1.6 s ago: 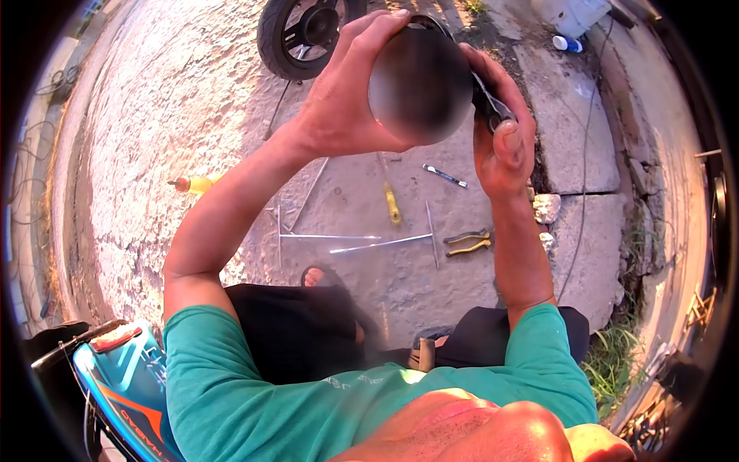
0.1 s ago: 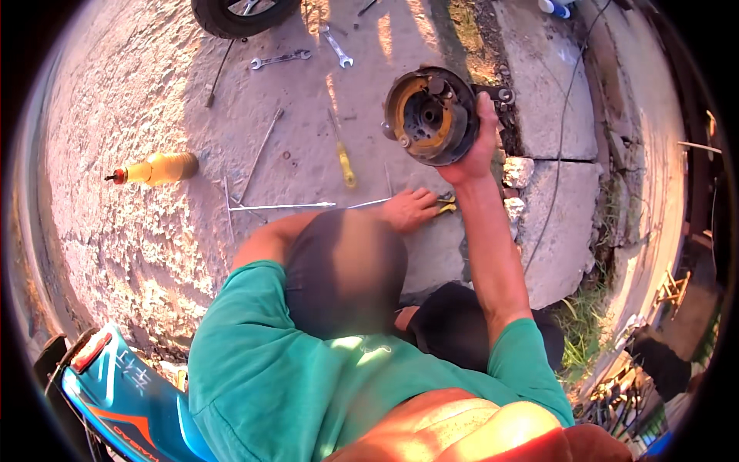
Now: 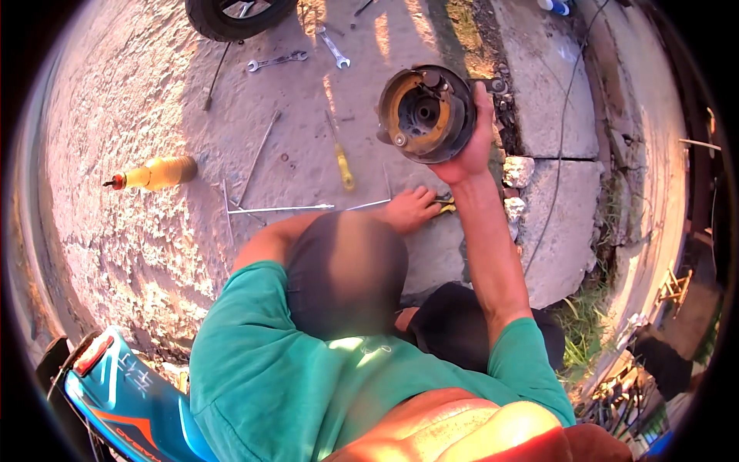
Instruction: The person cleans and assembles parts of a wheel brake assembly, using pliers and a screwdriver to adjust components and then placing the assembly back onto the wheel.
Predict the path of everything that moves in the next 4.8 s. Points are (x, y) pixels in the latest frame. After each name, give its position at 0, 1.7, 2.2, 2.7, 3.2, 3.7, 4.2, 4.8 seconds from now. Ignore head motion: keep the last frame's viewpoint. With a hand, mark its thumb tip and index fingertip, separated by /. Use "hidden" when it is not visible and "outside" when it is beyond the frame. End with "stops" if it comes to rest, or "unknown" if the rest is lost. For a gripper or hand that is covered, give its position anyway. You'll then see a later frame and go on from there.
black drum brake assembly: (426, 113) (396, 98) (387, 111) (380, 111) (373, 105) (377, 107) (338, 122) (308, 124)
yellow-handled pliers: (443, 204) (350, 112) (333, 118) (296, 115) (289, 131) (303, 147) (303, 200) (303, 200)
left hand: (421, 220)/(439, 206) (322, 132)/(321, 141) (306, 133)/(314, 148) (271, 149)/(297, 156) (260, 163)/(290, 169) (293, 167)/(301, 176) (304, 110)/(348, 104) (288, 110)/(285, 96)
right hand: (484, 85)/(419, 73) (435, 68)/(390, 63) (424, 78)/(382, 72) (408, 88)/(376, 70) (378, 116)/(379, 52) (388, 107)/(387, 58) (324, 151)/(339, 67) (358, 95)/(330, 98)

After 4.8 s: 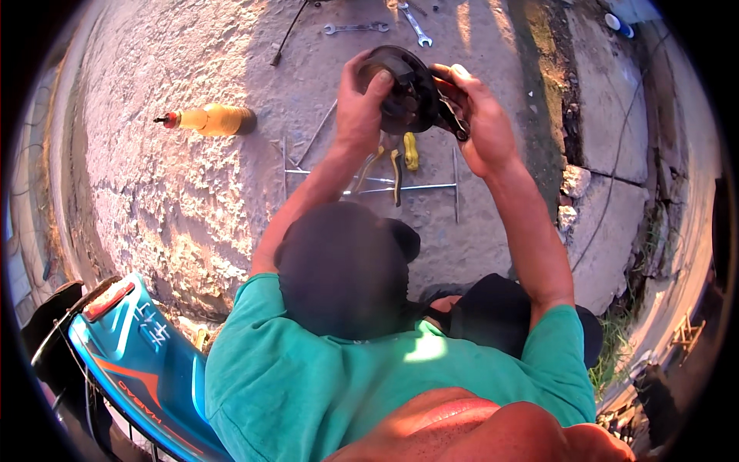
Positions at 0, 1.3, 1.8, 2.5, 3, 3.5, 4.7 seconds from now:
black drum brake assembly: (401, 89) (406, 104) (408, 105) (399, 99) (405, 107) stops
left hand: (382, 71)/(375, 58) (378, 73)/(387, 74) (384, 73)/(393, 74) (364, 70)/(375, 67) (376, 76)/(392, 80) (377, 76)/(392, 78) (398, 93)/(392, 79)
right hand: (463, 70)/(429, 68) (435, 85)/(423, 95) (444, 85)/(429, 94) (432, 96)/(424, 114) (438, 105)/(424, 108) (438, 103)/(425, 107) (439, 107)/(431, 119)

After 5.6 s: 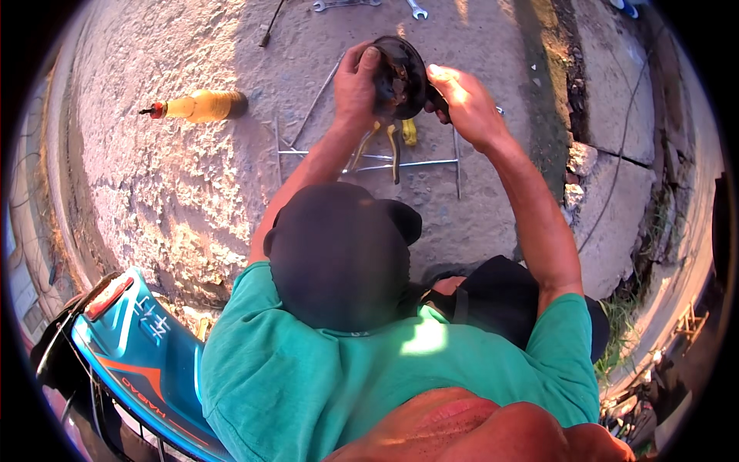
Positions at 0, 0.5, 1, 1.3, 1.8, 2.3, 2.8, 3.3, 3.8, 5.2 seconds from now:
black drum brake assembly: (396, 77) (371, 83) (409, 88) (422, 96) (453, 72) (475, 56) (485, 54) (505, 45) (511, 40) (512, 36)
yellow-handled pliers: (383, 137) (383, 137) (383, 137) (383, 137) (383, 137) (379, 126) (362, 116) (426, 15) (493, 82) (442, 38)
left hand: (370, 49)/(376, 44) (374, 58)/(406, 54) (397, 52)/(409, 52) (417, 57)/(421, 56) (404, 107)/(387, 76) (383, 164)/(379, 123) (346, 131)/(363, 110) (439, 87)/(438, 27) (446, 84)/(454, 50) (438, 71)/(450, 46)
right hand: (432, 70)/(418, 89) (437, 55)/(420, 52) (445, 59)/(414, 64) (461, 62)/(413, 68) (475, 42)/(446, 43) (503, 38)/(473, 30) (528, 41)/(489, 24) (555, 45)/(518, 19) (563, 46)/(526, 19) (568, 43)/(529, 8)

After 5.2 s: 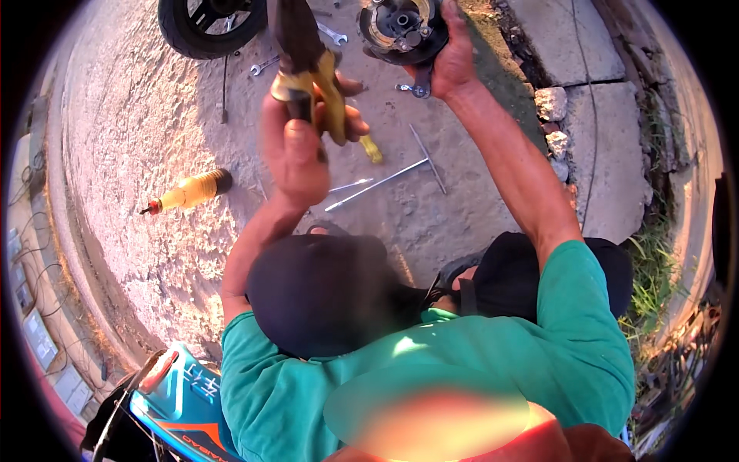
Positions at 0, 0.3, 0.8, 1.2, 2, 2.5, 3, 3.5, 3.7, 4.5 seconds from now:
black drum brake assembly: (403, 25) (408, 30) (405, 32) (393, 37) (381, 31) (381, 50) (355, 56) (366, 65) (366, 67) (359, 70)
yellow-handled pliers: (307, 76) (343, 71) (368, 75) (375, 84) (374, 151) stops
left hand: (323, 102)/(339, 70) (323, 95)/(342, 68) (351, 88)/(361, 79) (358, 94)/(368, 88) (347, 144)/(331, 115) (394, 107)/(364, 43) (308, 94)/(334, 57) (305, 64)/(342, 58) (305, 67)/(338, 60) (340, 91)/(319, 89)
right hand: (454, 1)/outside (456, 10)/outside (451, 7)/outside (430, 6)/outside (394, 5)/outside (376, 18)/(373, 8) (395, 20)/(381, 22) (380, 35)/(363, 37) (378, 39)/(362, 39) (362, 48)/(357, 56)

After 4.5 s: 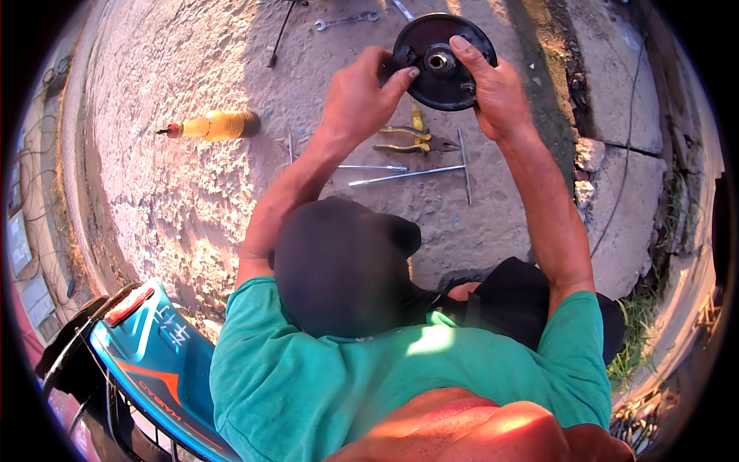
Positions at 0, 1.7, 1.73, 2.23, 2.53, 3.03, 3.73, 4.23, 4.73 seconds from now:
black drum brake assembly: (442, 61) (437, 73) (437, 73) (435, 60) (438, 71) (481, 97) (477, 85) (458, 82) hidden
left hand: (416, 74)/(392, 64) (411, 72)/(406, 58) (409, 72)/(403, 57) (407, 65)/(399, 55) (415, 74)/(405, 64) (458, 90)/(450, 79) (444, 90)/(435, 68) (428, 89)/(419, 66) (561, 92)/outside
right hand: (457, 42)/(444, 47) (444, 66)/(446, 73) (443, 65)/(445, 71) (439, 53)/(441, 60) (442, 63)/(447, 73) (495, 91)/(488, 106) (483, 72)/(469, 85) (465, 70)/(458, 83) (457, 74)/(452, 82)

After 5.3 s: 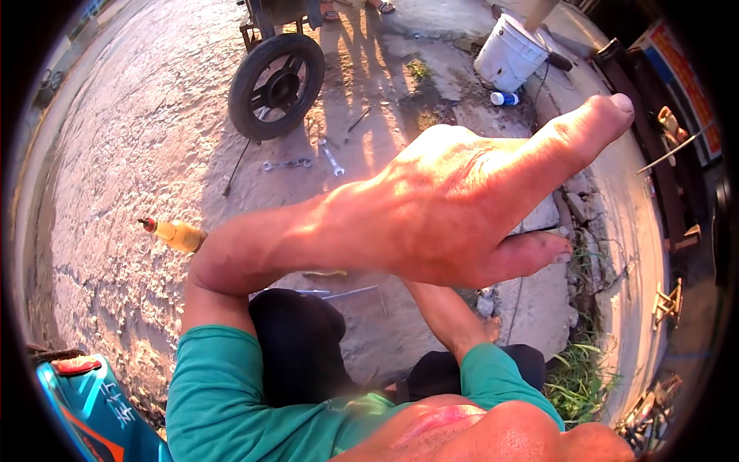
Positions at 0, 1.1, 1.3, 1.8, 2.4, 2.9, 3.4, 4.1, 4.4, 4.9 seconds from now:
black drum brake assembly: hidden (359, 211) (353, 215) (352, 237) (312, 199) (319, 195) (319, 197) (324, 197) (326, 206) (315, 208)
left hand: (541, 247)/(594, 102) (315, 202)/(311, 191) (321, 209)/(329, 205) (336, 219)/(348, 217) (292, 198)/(306, 193) (300, 191)/(310, 186) (300, 190)/(310, 188) (314, 198)/(313, 196) (314, 206)/(314, 205) (285, 194)/(319, 192)
right hand: (374, 214)/(368, 222) (367, 193)/(355, 196) (362, 196)/(348, 200) (358, 202)/(345, 216) (330, 221)/(323, 239) (327, 219)/(326, 238) (325, 221)/(324, 240) (328, 217)/(329, 239) (331, 221)/(330, 245) (324, 230)/(334, 254)

